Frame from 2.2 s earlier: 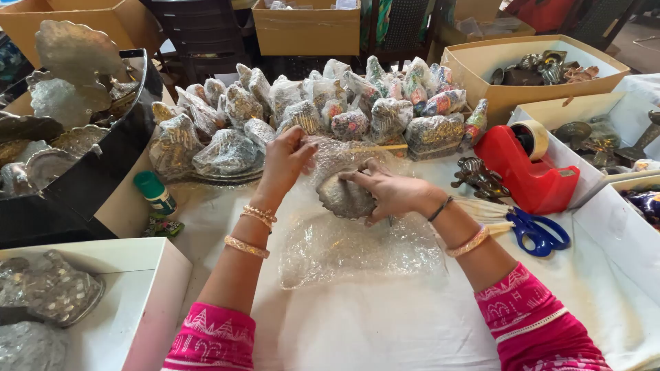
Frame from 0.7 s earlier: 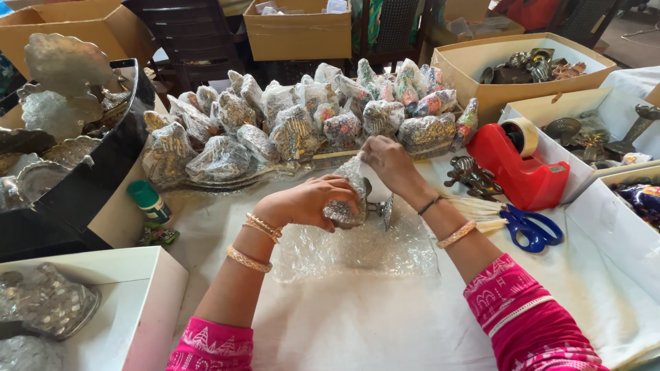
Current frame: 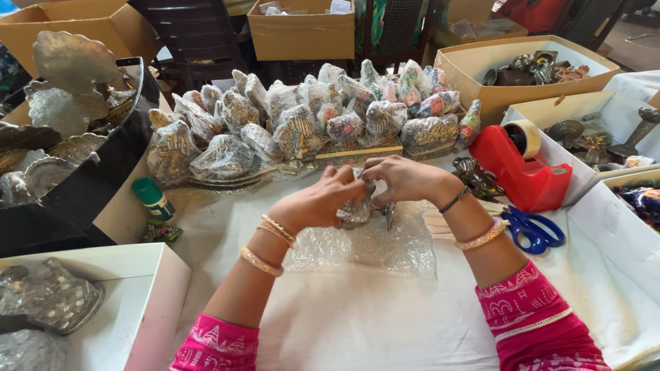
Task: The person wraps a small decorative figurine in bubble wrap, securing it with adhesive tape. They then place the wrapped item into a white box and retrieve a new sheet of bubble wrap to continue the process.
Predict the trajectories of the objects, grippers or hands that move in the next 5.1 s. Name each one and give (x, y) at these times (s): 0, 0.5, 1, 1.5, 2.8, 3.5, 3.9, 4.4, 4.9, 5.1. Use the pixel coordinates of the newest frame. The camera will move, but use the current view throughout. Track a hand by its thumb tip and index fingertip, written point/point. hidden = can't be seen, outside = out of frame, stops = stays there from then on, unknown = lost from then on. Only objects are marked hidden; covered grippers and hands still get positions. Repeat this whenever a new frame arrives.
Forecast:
metal peacock figurine: (359, 205) (351, 199) (356, 199) (354, 197) (389, 145) (464, 96) (401, 140) (354, 166) (320, 212) (321, 211)
bubble wrap sheet: (359, 233) (356, 234) (360, 234) (359, 235) (357, 223) (392, 224) (382, 250) (351, 246) (342, 253) (344, 250)
left hand: (339, 229)/(362, 203) (331, 219)/(341, 184) (336, 204)/(340, 183) (339, 171)/(333, 166) (300, 160)/(304, 155) (425, 308)/(440, 310) (344, 226)/(311, 216) (307, 203)/(302, 181) (294, 201)/(298, 182) (309, 191)/(306, 188)
right hand: (373, 208)/(363, 187) (377, 208)/(362, 184) (363, 189)/(362, 173) (355, 177)/(362, 166) (407, 124)/(400, 133) (508, 76)/(479, 76) (426, 113)/(410, 120) (362, 150)/(361, 148) (333, 214)/(318, 195) (330, 214)/(324, 196)

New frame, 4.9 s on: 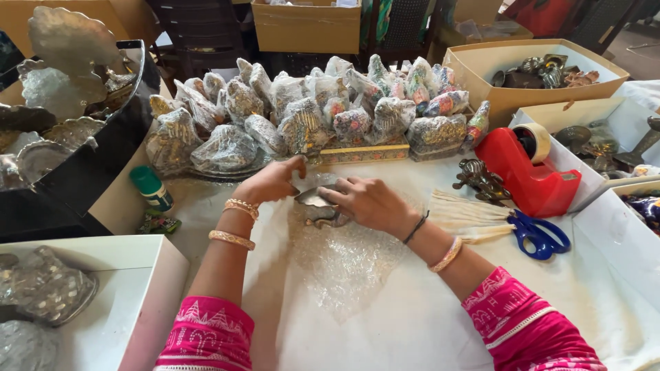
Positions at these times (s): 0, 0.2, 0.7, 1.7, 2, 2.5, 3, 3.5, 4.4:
metal peacock figurine: (323, 206) (324, 205) (338, 207) (348, 213) (346, 214) (333, 204) (327, 192) (332, 199) (325, 201)
bubble wrap sheet: (342, 247) (345, 245) (352, 242) (354, 242) (355, 240) (349, 237) (339, 222) stops
left hand: (296, 194)/(301, 175) (312, 184)/(308, 181) (315, 216)/(314, 201) (323, 226)/(325, 210) (321, 212)/(313, 201) (273, 198)/(285, 193) (294, 172)/(298, 160) (324, 165)/(324, 164) (314, 161)/(303, 173)
right hand: (336, 208)/(322, 189) (333, 208)/(328, 189) (365, 173)/(355, 180) (357, 174)/(354, 157) (386, 146)/(386, 142) (354, 222)/(336, 186) (354, 198)/(325, 172) (357, 212)/(339, 173) (339, 193)/(348, 181)

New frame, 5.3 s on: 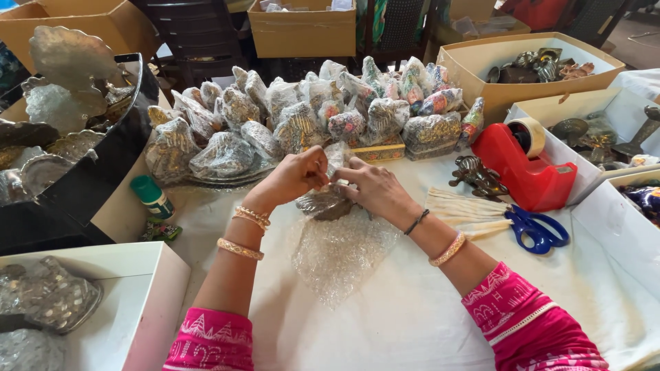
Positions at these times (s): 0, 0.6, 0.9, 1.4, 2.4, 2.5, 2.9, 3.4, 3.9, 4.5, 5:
left hand: (325, 179)/(322, 168) (332, 192)/(322, 170) (336, 199)/(336, 173) (332, 202)/(338, 172) (336, 195)/(347, 172) (337, 194)/(347, 171) (335, 192)/(340, 163) (334, 193)/(342, 169) (334, 191)/(337, 163) (286, 230)/(285, 216) (315, 249)/(324, 233)
right hand: (338, 188)/(336, 173) (342, 180)/(350, 177) (351, 166)/(353, 142) (362, 163)/(363, 161) (360, 205)/(367, 206) (359, 201)/(363, 201) (359, 192)/(349, 175) (355, 195)/(341, 180) (345, 190)/(338, 179) (336, 206)/(328, 188) (338, 200)/(329, 184)

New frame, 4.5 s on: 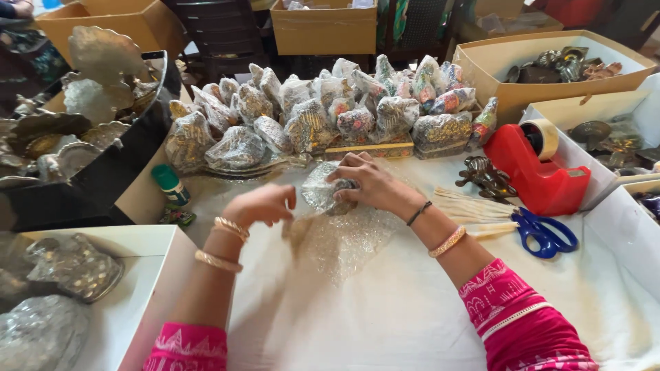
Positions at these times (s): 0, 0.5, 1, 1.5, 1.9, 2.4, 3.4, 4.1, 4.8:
bubble wrap sheet: (343, 222) (348, 222) (350, 212) (355, 212) (362, 214) (361, 208) (364, 208) (366, 210) (360, 212)
left hand: (290, 220)/(291, 207) (315, 238)/(323, 223) (318, 240)/(326, 229) (317, 235)/(328, 228) (331, 210)/(330, 204) (333, 198)/(333, 189) (330, 201)/(328, 183) (338, 204)/(330, 191) (337, 204)/(329, 194)
right hand: (336, 198)/(329, 181) (338, 193)/(331, 177) (339, 192)/(331, 177) (341, 191)/(331, 177) (340, 189)/(330, 181) (343, 190)/(336, 175) (341, 201)/(344, 189) (343, 201)/(348, 189) (373, 220)/(365, 195)

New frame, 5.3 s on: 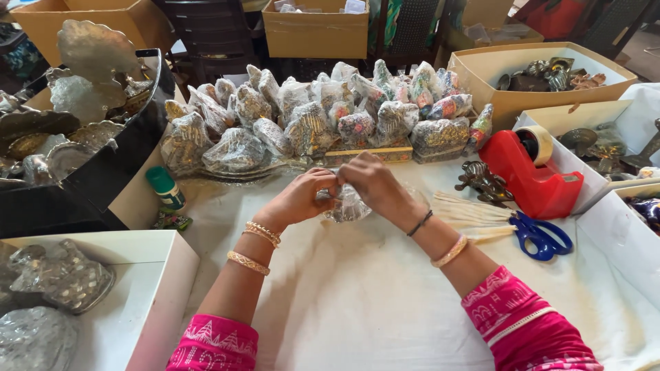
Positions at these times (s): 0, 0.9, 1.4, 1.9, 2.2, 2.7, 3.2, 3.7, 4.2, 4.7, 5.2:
left hand: (338, 206)/(333, 195) (340, 206)/(346, 180) (334, 207)/(347, 193) (343, 203)/(348, 185) (341, 207)/(352, 191) (342, 206)/(346, 177) (345, 204)/(354, 182) (339, 207)/(347, 191) (342, 208)/(349, 190) (343, 207)/(344, 191) (330, 204)/(331, 189)
right hand: (347, 181)/(346, 177) (347, 180)/(358, 168) (355, 199)/(350, 179) (352, 185)/(357, 176) (352, 184)/(354, 170) (354, 180)/(352, 172) (354, 178)/(355, 173) (350, 177)/(355, 173) (354, 187)/(349, 173) (347, 198)/(345, 174) (345, 199)/(344, 186)

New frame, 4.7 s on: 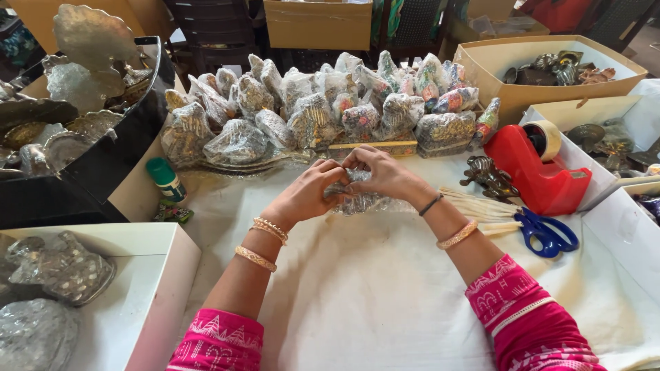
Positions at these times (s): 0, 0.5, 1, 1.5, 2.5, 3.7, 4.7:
left hand: (345, 200)/(346, 184) (332, 197)/(333, 182) (339, 206)/(338, 191) (341, 202)/(341, 194) (332, 198)/(334, 194) (339, 198)/(336, 180) (343, 200)/(344, 188)
right hand: (349, 191)/(347, 167) (346, 192)/(346, 179) (354, 199)/(347, 185) (351, 188)/(351, 176) (348, 183)/(348, 175) (350, 193)/(355, 168) (358, 192)/(354, 175)

